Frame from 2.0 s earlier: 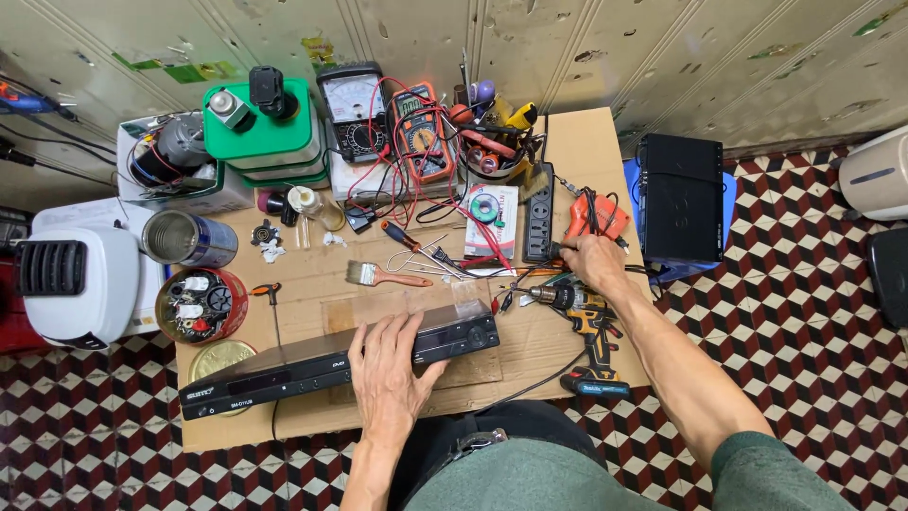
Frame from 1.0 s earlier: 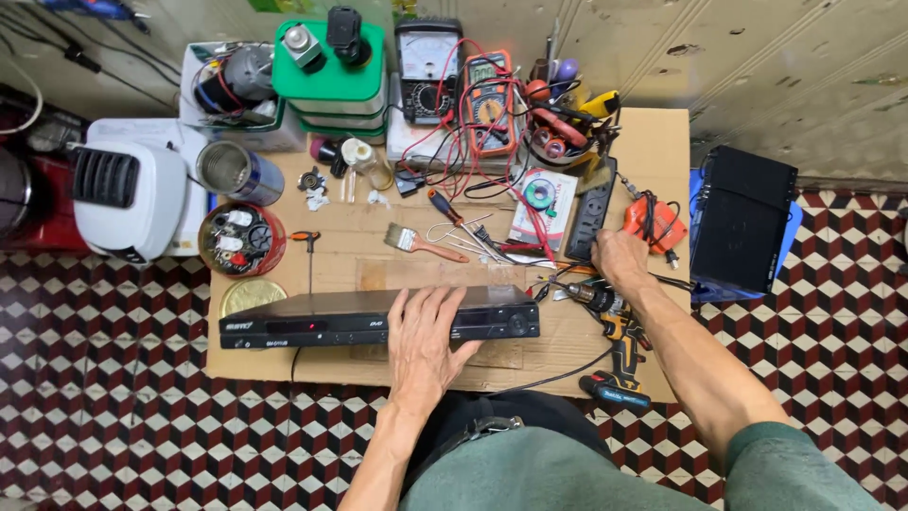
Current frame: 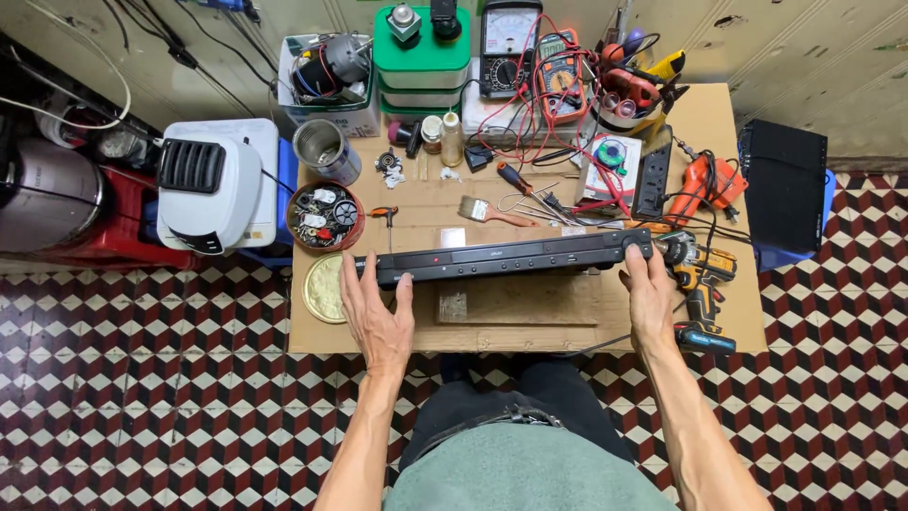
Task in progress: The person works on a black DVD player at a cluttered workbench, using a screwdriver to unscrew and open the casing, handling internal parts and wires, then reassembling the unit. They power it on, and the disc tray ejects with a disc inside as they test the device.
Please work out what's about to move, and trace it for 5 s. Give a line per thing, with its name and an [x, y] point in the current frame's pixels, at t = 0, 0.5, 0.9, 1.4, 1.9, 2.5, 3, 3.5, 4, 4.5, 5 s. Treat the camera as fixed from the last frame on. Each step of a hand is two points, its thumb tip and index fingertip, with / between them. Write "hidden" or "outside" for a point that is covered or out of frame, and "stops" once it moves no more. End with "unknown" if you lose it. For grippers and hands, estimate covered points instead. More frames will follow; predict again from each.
black DVD player: [504, 258] [501, 253] [504, 260] [498, 248] [502, 238] [510, 236] [514, 236] stops
left hand: [408, 280]/[370, 253] [409, 277]/[369, 246] [410, 281]/[371, 250] [407, 277]/[372, 244] [409, 270]/[371, 237] [420, 265]/[384, 231] stops
right hand: [636, 250]/[634, 235] [643, 247]/[641, 233] [662, 259]/[645, 249] [663, 246]/[645, 235] [660, 236]/[649, 222] [617, 237]/[642, 215] [616, 239]/[641, 218] [616, 243]/[637, 224] [623, 244]/[641, 232] [621, 244]/[638, 233] [620, 236]/[641, 220]

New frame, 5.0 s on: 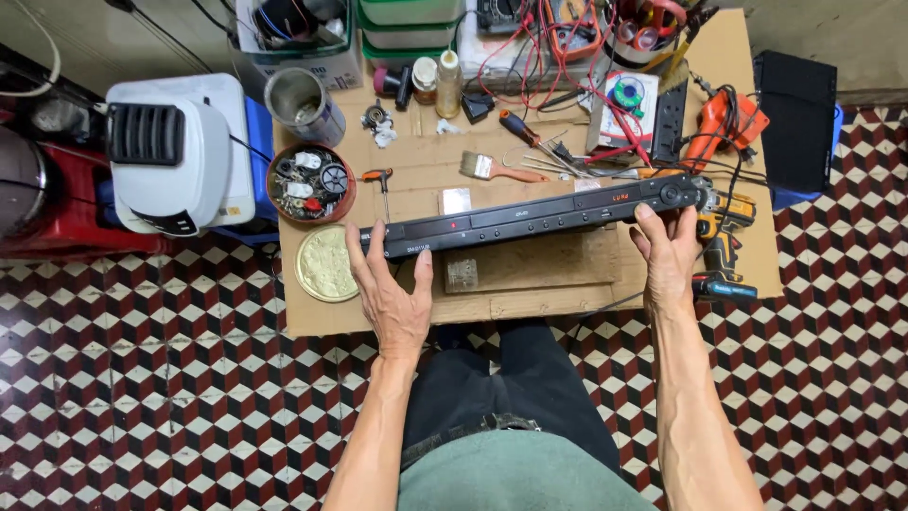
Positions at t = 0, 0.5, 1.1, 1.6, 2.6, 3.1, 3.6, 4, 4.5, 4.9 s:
black DVD player: [528, 217] [526, 212] [526, 213] [554, 206] [510, 210] [509, 210] [512, 213] [516, 224] [526, 264] [492, 245]
left hand: [426, 252]/[376, 221] [431, 248]/[384, 211] [437, 244]/[392, 209] [437, 241]/[392, 204] [445, 238]/[387, 207] [449, 242]/[385, 206] [451, 242]/[388, 204] [456, 250]/[390, 212] [376, 280]/[404, 283] [392, 279]/[383, 291]
right hand: [642, 209]/[665, 188] [649, 208]/[667, 192] [657, 207]/[674, 191] [658, 211]/[681, 192] [665, 198]/[686, 170] [657, 199]/[682, 173] [663, 204]/[687, 180] [663, 210]/[685, 183] [742, 267]/[690, 257] [659, 246]/[637, 250]

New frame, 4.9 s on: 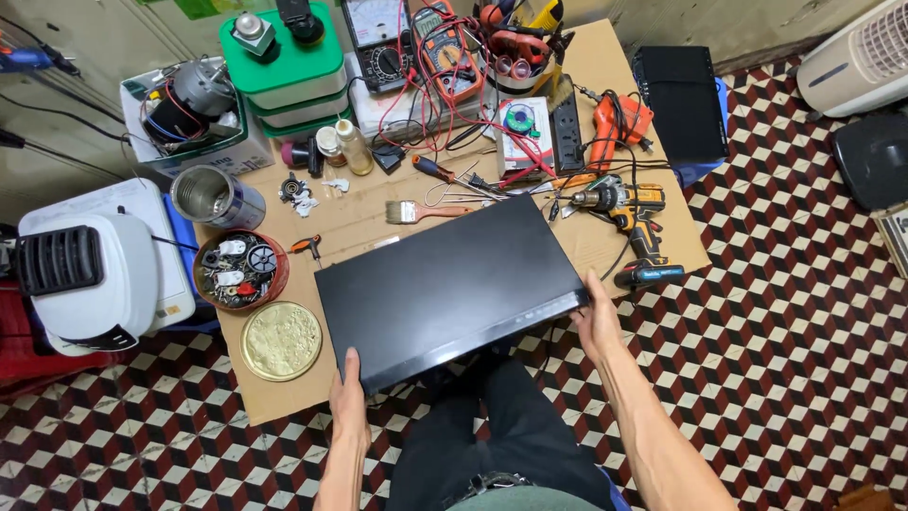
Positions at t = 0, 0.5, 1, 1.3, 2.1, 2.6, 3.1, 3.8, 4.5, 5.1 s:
black DVD player: [451, 291] [451, 272] [469, 278] [528, 277] stops
left hand: [352, 353]/[347, 364] [427, 316]/[396, 295] [561, 318]/[537, 282] [694, 381]/[677, 362] outside outside unknown
right hand: [594, 275]/[577, 280] [554, 293]/[574, 266] [637, 341]/[660, 315] [735, 446]/[726, 448] outside outside unknown

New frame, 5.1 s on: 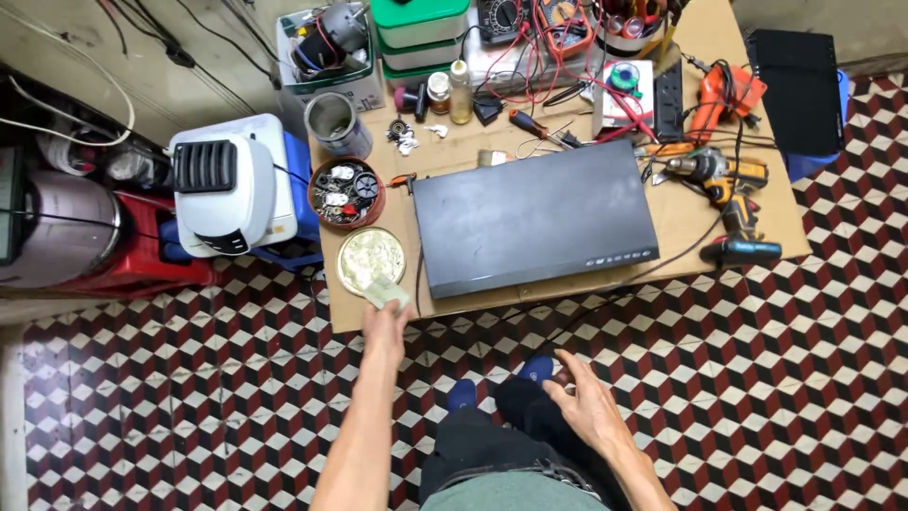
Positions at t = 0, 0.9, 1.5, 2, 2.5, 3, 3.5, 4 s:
black DVD player: [533, 216] [551, 188] [566, 175] [581, 114] [587, 109] [593, 110] stops
small beige remote control: [384, 294] [403, 161] [403, 161] hidden hidden hidden hidden hidden
left hand: [394, 300]/[389, 291] [452, 221]/[436, 217] [452, 220]/[437, 219] [428, 140]/[425, 152] [437, 129]/[429, 135] [440, 135]/[430, 139] [440, 142]/[428, 148] [440, 145]/[431, 151]
right hand: [547, 385]/[561, 352] [662, 227]/[664, 233] [692, 210]/[673, 228] [736, 124]/[702, 135] [733, 118]/[703, 125] [722, 118]/[710, 117] [708, 115]/[718, 115] [699, 111]/[716, 115]

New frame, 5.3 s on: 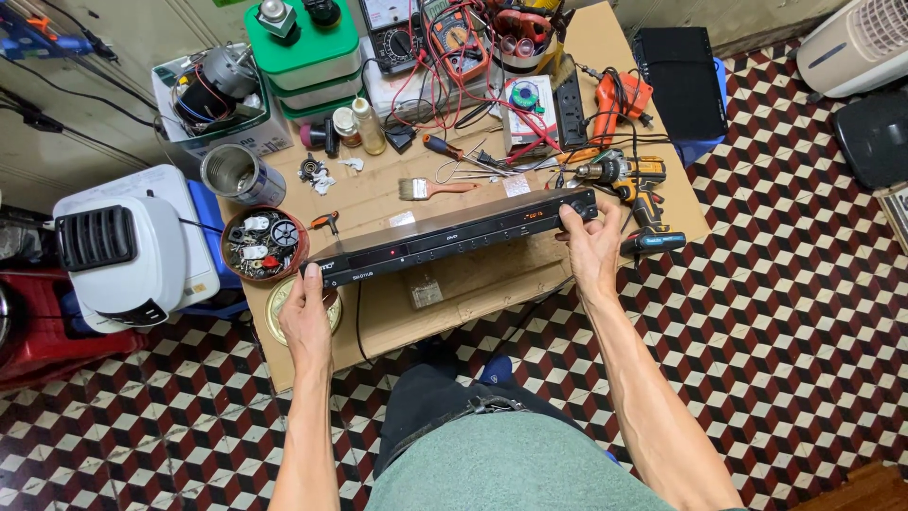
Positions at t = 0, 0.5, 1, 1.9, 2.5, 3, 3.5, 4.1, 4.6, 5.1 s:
left hand: [312, 269]/[324, 270] [316, 268]/[322, 263] [315, 268]/[321, 264] [316, 270]/[325, 267] [316, 271]/[324, 266] [315, 271]/[326, 269] [315, 271]/[329, 270] [315, 271]/[325, 266] [311, 269]/[325, 266] [321, 267]/[280, 255]

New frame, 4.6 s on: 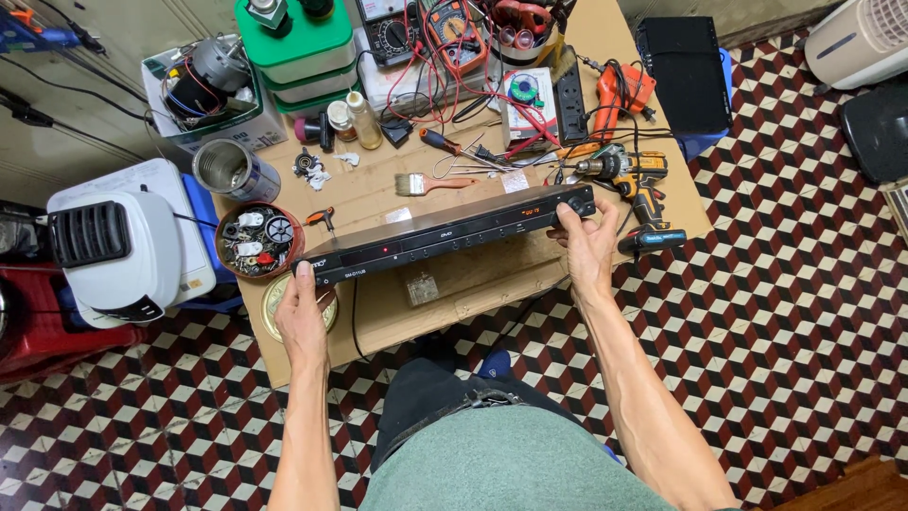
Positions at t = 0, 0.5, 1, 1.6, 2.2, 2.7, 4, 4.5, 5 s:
left hand: [301, 268]/[316, 263] [311, 267]/[269, 255] [437, 267]/[408, 226] [429, 255]/[405, 218] [427, 257]/[398, 220] [426, 260]/[392, 222] [356, 273]/[279, 234] stops
right hand: [564, 206]/[587, 198] [562, 204]/[586, 196] [566, 211]/[589, 202] [555, 214]/[588, 197] [549, 212]/[582, 195] [549, 212]/[578, 191] [501, 233]/[509, 240] [492, 226]/[491, 245] [490, 228]/[491, 247]

